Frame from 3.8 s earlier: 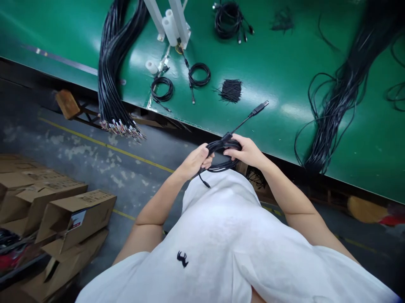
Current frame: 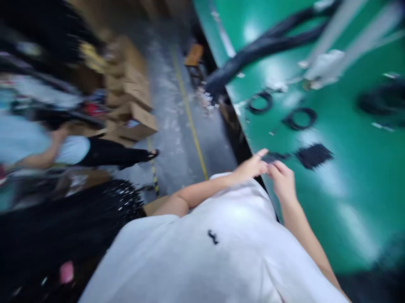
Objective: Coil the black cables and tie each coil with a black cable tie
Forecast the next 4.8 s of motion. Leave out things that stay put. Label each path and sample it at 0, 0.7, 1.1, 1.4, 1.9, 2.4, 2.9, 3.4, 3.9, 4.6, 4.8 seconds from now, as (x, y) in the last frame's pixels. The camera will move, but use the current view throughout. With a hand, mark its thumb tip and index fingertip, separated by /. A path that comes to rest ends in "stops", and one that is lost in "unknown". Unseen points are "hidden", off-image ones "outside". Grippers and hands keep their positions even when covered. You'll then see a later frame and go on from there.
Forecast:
black USB cable: (272, 158) (269, 162) (258, 178) (269, 173) (287, 154) (276, 169) (273, 168) (274, 171) (326, 127) (305, 117) (305, 117)
small coiled black cable: (259, 103) (259, 103) (259, 103) (259, 103) (259, 103) (259, 103) (259, 103) (259, 103) (259, 103) (259, 110) (265, 110)
left hand: (272, 173)/(274, 160) (271, 170)/(276, 169) (281, 172)/(274, 175) (278, 172)/(293, 167) (292, 155)/(289, 147) (285, 158)/(281, 154) (282, 166)/(283, 158) (283, 163)/(277, 172) (310, 115)/(318, 120) (248, 113)/(246, 109) (257, 114)/(256, 111)
right hand: (269, 168)/(268, 175) (272, 175)/(269, 172) (281, 174)/(275, 171) (290, 164)/(286, 168) (296, 151)/(293, 155) (292, 154)/(288, 156) (288, 161)/(284, 164) (280, 166)/(274, 173) (302, 189)/(297, 189) (268, 193)/(265, 194) (265, 191)/(262, 191)

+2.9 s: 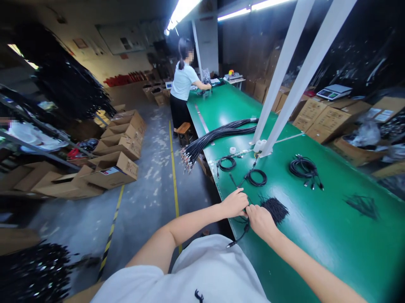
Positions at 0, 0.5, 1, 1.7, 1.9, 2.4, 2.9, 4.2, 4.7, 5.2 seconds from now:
black USB cable: (240, 221) (241, 224) (271, 183) (257, 175) stops
small coiled black cable: (227, 163) (227, 163) (227, 163) (227, 168) (229, 168) (258, 175) stops
black USB cable: hidden hidden hidden hidden hidden hidden hidden hidden outside (245, 286)
left hand: (248, 218)/(248, 209) (248, 215)/(245, 225) (260, 174)/(265, 177) (220, 169)/(218, 165) (226, 170)/(225, 167) (255, 179)/(256, 176) (241, 175)/(240, 167) outside (221, 290)/(216, 283) (224, 281)/(217, 282)
right hand: (252, 213)/(249, 215) (246, 218)/(243, 226) (270, 244)/(267, 245) (244, 255)/(242, 256) (241, 252)/(239, 254) (226, 269)/(223, 269) (228, 269)/(226, 269) unknown

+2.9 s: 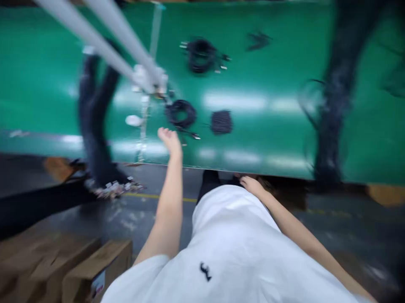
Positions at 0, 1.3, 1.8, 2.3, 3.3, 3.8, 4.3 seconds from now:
black USB cable: hidden (379, 268) (313, 212) (258, 186) (264, 207) (240, 190) (258, 203)
left hand: (175, 135)/(166, 129) (326, 251)/(335, 236) (250, 196)/(246, 198) (249, 200)/(247, 203) (269, 211)/(268, 210) (227, 187)/(240, 189) (271, 213)/(271, 207)

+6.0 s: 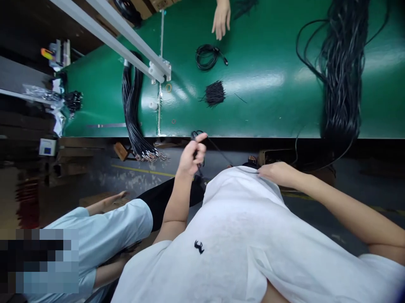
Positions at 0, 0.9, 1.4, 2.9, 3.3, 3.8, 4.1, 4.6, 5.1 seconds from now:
black USB cable: (200, 150) (205, 145) (206, 145) (204, 146) (208, 142) (210, 143) (207, 146) (224, 162) (192, 154)
left hand: (194, 139)/(203, 135) (192, 135)/(198, 135) (214, 142)/(221, 143) (197, 152)/(203, 159) (208, 146)/(213, 156) (214, 146)/(217, 156) (206, 138)/(212, 143) (228, 168)/(237, 174) (197, 151)/(205, 145)
right hand: (261, 170)/(263, 173) (270, 152)/(275, 155) (250, 173)/(248, 173) (347, 67)/(369, 81) unknown

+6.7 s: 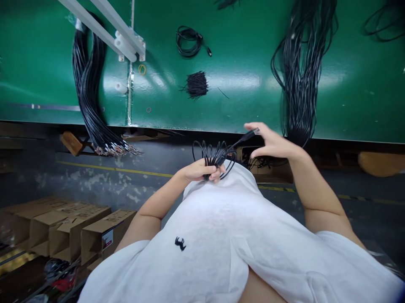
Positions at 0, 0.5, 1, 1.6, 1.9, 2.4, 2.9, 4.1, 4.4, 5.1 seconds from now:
black USB cable: (213, 158) (212, 127) (213, 139) (213, 142) (212, 149) (210, 152) (209, 150) (184, 155) (179, 163) (169, 165)
left hand: (219, 167)/(224, 173) (208, 131)/(208, 138) (205, 136)/(205, 148) (201, 143)/(212, 146) (205, 145)/(211, 148) (205, 147)/(204, 156) (210, 150)/(210, 156) (169, 144)/(173, 154) (170, 151)/(174, 161) (166, 160)/(171, 166)
right hand: (245, 157)/(237, 131) (214, 129)/(217, 135) (212, 128)/(211, 123) (213, 128)/(203, 127) (211, 138)/(201, 130) (210, 136)/(202, 128) (209, 141)/(204, 143) (182, 141)/(184, 131) (176, 144)/(174, 144) (182, 153)/(181, 144)

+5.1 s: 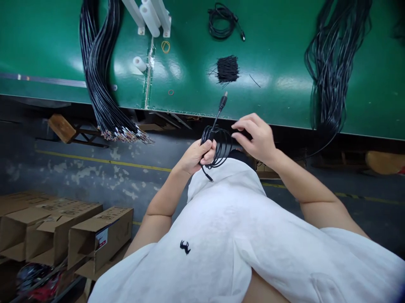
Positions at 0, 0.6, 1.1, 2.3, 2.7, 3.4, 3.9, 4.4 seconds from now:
black USB cable: (216, 146) (228, 128) (219, 110) (216, 116) (218, 139) (209, 97) (213, 103) (238, 114)
left hand: (217, 139)/(215, 149) (221, 120)/(219, 131) (207, 105)/(211, 114) (218, 122)/(217, 118) (226, 126)/(222, 134) (215, 109)/(217, 92) (224, 110)/(222, 93) (244, 121)/(242, 117)
right hand: (229, 135)/(226, 125) (234, 116)/(232, 119) (256, 90)/(258, 88) (220, 125)/(216, 130) (221, 134)/(223, 134) (219, 108)/(218, 109) (227, 105)/(228, 105) (236, 104)/(238, 106)

